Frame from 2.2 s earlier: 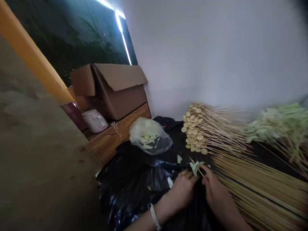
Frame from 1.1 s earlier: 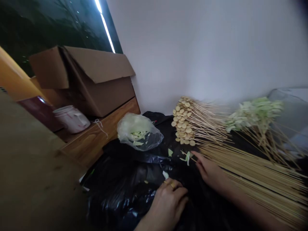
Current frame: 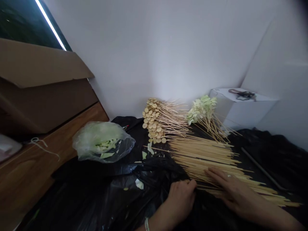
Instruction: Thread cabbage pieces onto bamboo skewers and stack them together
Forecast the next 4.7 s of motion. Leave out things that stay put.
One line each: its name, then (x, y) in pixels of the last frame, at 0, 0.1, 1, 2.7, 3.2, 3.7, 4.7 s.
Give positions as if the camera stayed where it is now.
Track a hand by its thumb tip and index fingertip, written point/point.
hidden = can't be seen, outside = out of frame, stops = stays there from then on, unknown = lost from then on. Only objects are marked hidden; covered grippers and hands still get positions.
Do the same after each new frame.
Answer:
bundle of bare bamboo skewers: (231, 185) (231, 185) (231, 185) (225, 184) (223, 190) (227, 180) (206, 164)
left hand: (192, 194)/(196, 190) (190, 192)/(195, 191) (184, 198)/(190, 196) (185, 178)/(189, 176) (178, 220)/(181, 198) (164, 202)/(169, 180) (163, 210)/(169, 183)
right hand: (228, 190)/(206, 171) (229, 193)/(205, 171) (205, 165)/(198, 164) (212, 189)/(199, 188) (210, 196)/(198, 193) (216, 185)/(202, 176) (160, 171)/(157, 156)

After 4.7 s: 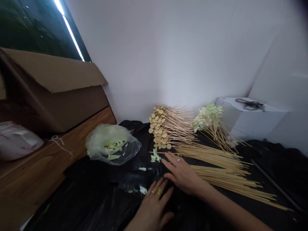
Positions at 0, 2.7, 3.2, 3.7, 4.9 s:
handful of green cabbage pieces: hidden hidden hidden (122, 150) (155, 167)
right hand: (166, 176)/(163, 161) (149, 187)/(146, 175) (150, 187)/(147, 175) (150, 187)/(146, 175) (169, 157)/(164, 157)

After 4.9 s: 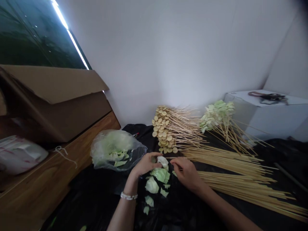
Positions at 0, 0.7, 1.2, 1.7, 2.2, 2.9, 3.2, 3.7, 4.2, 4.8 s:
white cabbage chunk: (163, 162) (168, 159) (168, 157) (169, 158) (169, 159) (169, 157) (167, 159) (173, 158) (174, 156) (172, 165)
left hand: (163, 165)/(163, 156) (167, 157)/(167, 155) (166, 157)/(167, 155) (173, 166)/(169, 151) (170, 161)/(171, 153) (167, 158)/(170, 150) (172, 165)/(168, 154) (167, 163)/(168, 155) (170, 162)/(170, 163) (172, 163)/(171, 165)
right hand: (176, 163)/(170, 164) (171, 165)/(168, 155) (172, 162)/(169, 154) (171, 165)/(170, 155) (170, 166)/(167, 154) (172, 162)/(171, 152) (170, 166)/(169, 157) (176, 156)/(174, 153) (177, 155)/(175, 154) (172, 162)/(173, 164)

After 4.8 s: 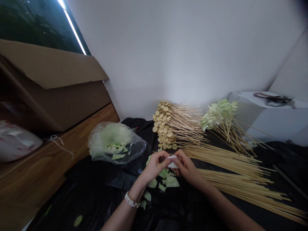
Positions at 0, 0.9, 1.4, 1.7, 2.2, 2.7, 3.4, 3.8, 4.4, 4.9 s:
white cabbage chunk: (172, 162) (162, 167) (167, 160) (158, 151) (154, 148) (152, 146) (150, 144) (151, 145) (153, 146) (155, 147)
left hand: (173, 160)/(172, 161) (164, 165)/(164, 164) (175, 160)/(172, 158) (163, 148)/(164, 148) (156, 147)/(154, 144) (154, 146)/(152, 144) (150, 145)/(149, 140) (150, 145)/(150, 141) (151, 146)/(152, 141) (153, 147)/(154, 142)
right hand: (172, 158)/(173, 161) (180, 155)/(184, 163) (173, 157)/(173, 158) (181, 158)/(176, 154) (184, 154)/(181, 156) (182, 154)/(178, 153) (180, 156)/(177, 154) (180, 159)/(175, 158) (177, 161)/(174, 163) (177, 160)/(174, 165)

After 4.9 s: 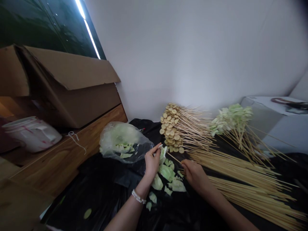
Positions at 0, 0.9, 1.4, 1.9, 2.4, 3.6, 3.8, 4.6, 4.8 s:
bamboo skewer with cabbage: (175, 158) (177, 158) (181, 152) (181, 152) (177, 156) (178, 155) (178, 154) (180, 151) (179, 151)
small pale green cabbage piece: hidden hidden (161, 158) (161, 152) (156, 145) (164, 147) (164, 145) hidden hidden
small white cabbage piece: hidden hidden hidden hidden hidden hidden hidden (155, 159) (157, 151)
left hand: (160, 149)/(161, 143) (162, 150)/(164, 144) (166, 160)/(164, 157) (159, 150)/(160, 150) (154, 144)/(152, 145) (161, 147)/(162, 147) (159, 145)/(159, 143) (154, 160)/(156, 158) (157, 151)/(156, 150)
right hand: (184, 164)/(181, 168) (186, 164)/(182, 166) (189, 158)/(186, 159) (188, 158)/(185, 159) (185, 161)/(182, 163) (186, 161)/(183, 162) (186, 160)/(184, 162) (188, 158)/(185, 158) (188, 158)/(185, 158)

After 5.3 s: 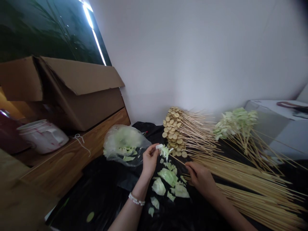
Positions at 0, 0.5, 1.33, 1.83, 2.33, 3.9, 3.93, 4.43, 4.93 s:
bamboo skewer with cabbage: (178, 160) (178, 161) (177, 161) (179, 156) (233, 164) (247, 140) stops
left hand: (160, 149)/(159, 145) (161, 150)/(162, 146) (162, 150)/(163, 146) (162, 148)/(159, 140) (167, 151)/(165, 144) (169, 151)/(168, 147) (169, 151)/(169, 148) (169, 152)/(169, 150) (170, 153)/(171, 150)
right hand: (188, 167)/(184, 167) (186, 168)/(183, 171) (185, 168)/(184, 173) (189, 163)/(186, 167) (247, 175)/(243, 178) outside outside outside outside

